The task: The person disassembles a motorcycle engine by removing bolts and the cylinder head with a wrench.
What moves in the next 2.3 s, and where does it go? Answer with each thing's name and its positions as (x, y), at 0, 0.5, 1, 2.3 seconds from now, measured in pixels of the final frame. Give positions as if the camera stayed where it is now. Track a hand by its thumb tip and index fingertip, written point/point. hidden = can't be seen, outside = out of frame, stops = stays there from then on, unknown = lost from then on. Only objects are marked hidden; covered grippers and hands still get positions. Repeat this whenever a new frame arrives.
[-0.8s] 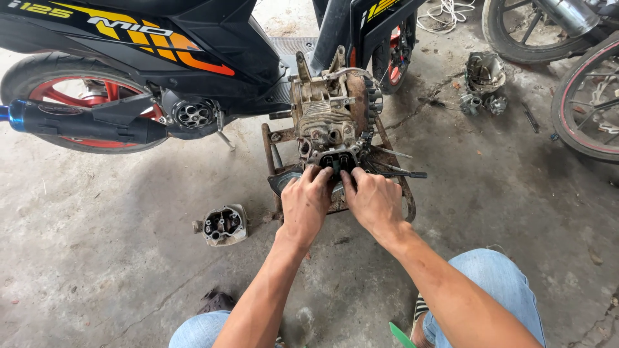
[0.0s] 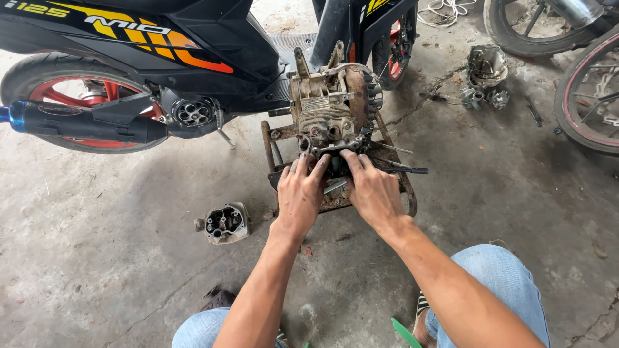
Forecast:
right hand: (351, 178)/(345, 151) (348, 173)/(342, 157) (343, 174)/(351, 173) (345, 175)/(350, 167)

